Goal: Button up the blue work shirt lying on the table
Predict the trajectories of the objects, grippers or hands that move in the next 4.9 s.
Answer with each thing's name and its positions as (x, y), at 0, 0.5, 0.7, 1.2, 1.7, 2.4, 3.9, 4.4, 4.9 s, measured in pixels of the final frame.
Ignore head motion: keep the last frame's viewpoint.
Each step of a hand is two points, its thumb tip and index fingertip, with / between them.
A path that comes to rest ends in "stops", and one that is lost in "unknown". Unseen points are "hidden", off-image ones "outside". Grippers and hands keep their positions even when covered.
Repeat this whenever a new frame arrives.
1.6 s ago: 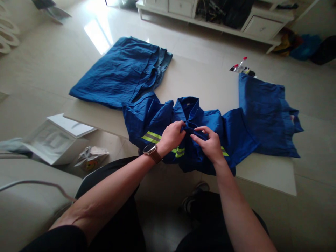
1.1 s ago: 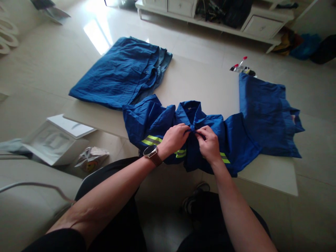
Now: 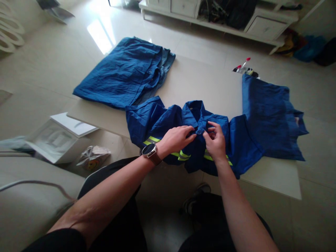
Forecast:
blue work shirt with reflective stripes: (197, 141) (193, 138) (188, 140) stops
left hand: (195, 136)/(195, 132) (181, 124)/(182, 123) (181, 130)/(181, 131) (156, 177)/(155, 166) (126, 191)/(129, 174) (128, 187)/(132, 171) stops
right hand: (203, 131)/(207, 124) (210, 132)/(211, 127) (214, 144)/(215, 137) (251, 237)/(247, 216) (260, 245)/(254, 220) (252, 232)/(249, 213) (252, 235)/(249, 216) stops

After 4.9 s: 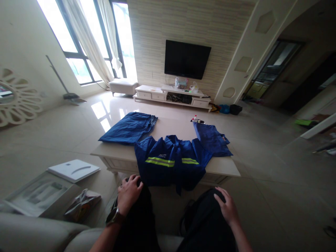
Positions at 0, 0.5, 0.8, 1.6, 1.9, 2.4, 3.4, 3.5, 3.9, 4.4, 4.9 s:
blue work shirt with reflective stripes: (172, 162) (172, 162) (172, 162) (174, 157) (174, 159) (181, 166) (176, 131) (173, 138) stops
left hand: (141, 182)/(140, 178) (141, 182)/(140, 177) (143, 182)/(141, 177) (158, 145)/(158, 139) (156, 144)/(156, 143) (145, 162)/(141, 165) (163, 126)/(160, 119) (161, 145)/(161, 138) (162, 167)/(165, 157) (163, 151)/(165, 153) (165, 145)/(164, 147)
right hand: (215, 194)/(215, 189) (216, 194)/(215, 189) (215, 195)/(214, 189) (190, 148)/(189, 145) (192, 147)/(191, 145) (224, 167)/(220, 167) (190, 121)/(190, 118) (189, 139)/(188, 136) (183, 163)/(185, 164) (181, 165)/(182, 165) (187, 147)/(187, 148)

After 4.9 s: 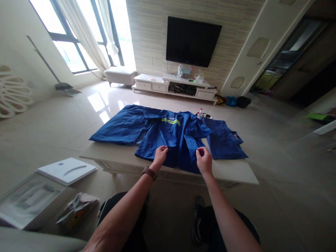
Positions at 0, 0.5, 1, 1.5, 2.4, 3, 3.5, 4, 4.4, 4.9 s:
left hand: (170, 147)/(169, 149) (176, 145)/(176, 147) (176, 152)/(180, 153) (176, 149)/(176, 150) (179, 148)/(178, 150) (179, 149)/(179, 150) (177, 149)/(177, 152) (178, 152)/(176, 148) stops
right hand: (198, 150)/(197, 151) (181, 147)/(180, 147) (184, 145)/(186, 146) (182, 148)/(183, 149) (179, 148)/(181, 149) (180, 148)/(181, 149) (184, 146)/(185, 146) (181, 147)/(181, 147) stops

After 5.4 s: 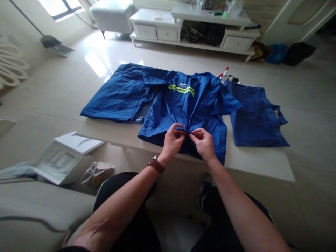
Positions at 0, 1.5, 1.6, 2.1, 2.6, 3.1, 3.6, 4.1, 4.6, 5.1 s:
blue work shirt with reflective stripes: (188, 113) (187, 113) (188, 114) (187, 114) (187, 116) (186, 119) (186, 122) stops
left hand: (184, 137)/(184, 128) (187, 136)/(181, 130) (187, 136)/(182, 131) (183, 138)/(183, 133) (166, 148)/(167, 149) (173, 149)/(181, 145) (179, 149)/(181, 150) (183, 149)/(185, 151) (180, 144)/(184, 143) (181, 146)/(185, 147)
right hand: (188, 134)/(192, 134) (192, 133)/(193, 134) (192, 133)/(193, 134) (190, 139)/(190, 139) (188, 147)/(188, 146) (192, 145)/(188, 139) (192, 146)/(190, 147) (192, 147)/(188, 144) (194, 147)/(190, 146) (193, 145)/(190, 147)

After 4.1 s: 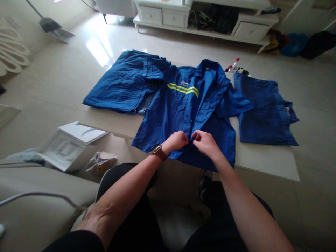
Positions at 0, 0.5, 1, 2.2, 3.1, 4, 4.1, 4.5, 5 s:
left hand: (186, 143)/(188, 145) (184, 137)/(187, 137) (184, 140)/(188, 141) (189, 135)/(192, 134) (193, 132)/(192, 133) (193, 130)/(191, 132) (193, 132)/(191, 132) (192, 133)/(193, 133) (193, 133)/(194, 133)
right hand: (196, 141)/(191, 138) (197, 141)/(194, 141) (196, 140)/(193, 141) (195, 135)/(194, 136) (195, 134)/(195, 136) (196, 131)/(196, 134) stops

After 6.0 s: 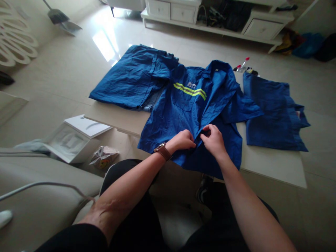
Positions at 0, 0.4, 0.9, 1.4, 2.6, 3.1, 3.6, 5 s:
blue work shirt with reflective stripes: (197, 117) (199, 119) (200, 121) (201, 123) (203, 120) stops
left hand: (194, 147)/(192, 148) (195, 160)/(193, 157) (194, 147)/(195, 147) (200, 140)/(196, 140) (199, 135)/(203, 135) (199, 136)/(203, 136) (201, 136)/(204, 136) (202, 134)/(203, 138)
right hand: (202, 134)/(203, 132) (203, 135)/(206, 130) (213, 144)/(214, 136) (211, 145)/(208, 138) (209, 137)/(207, 131) (207, 135)/(209, 136) (207, 136)/(205, 137) (206, 136)/(204, 138)

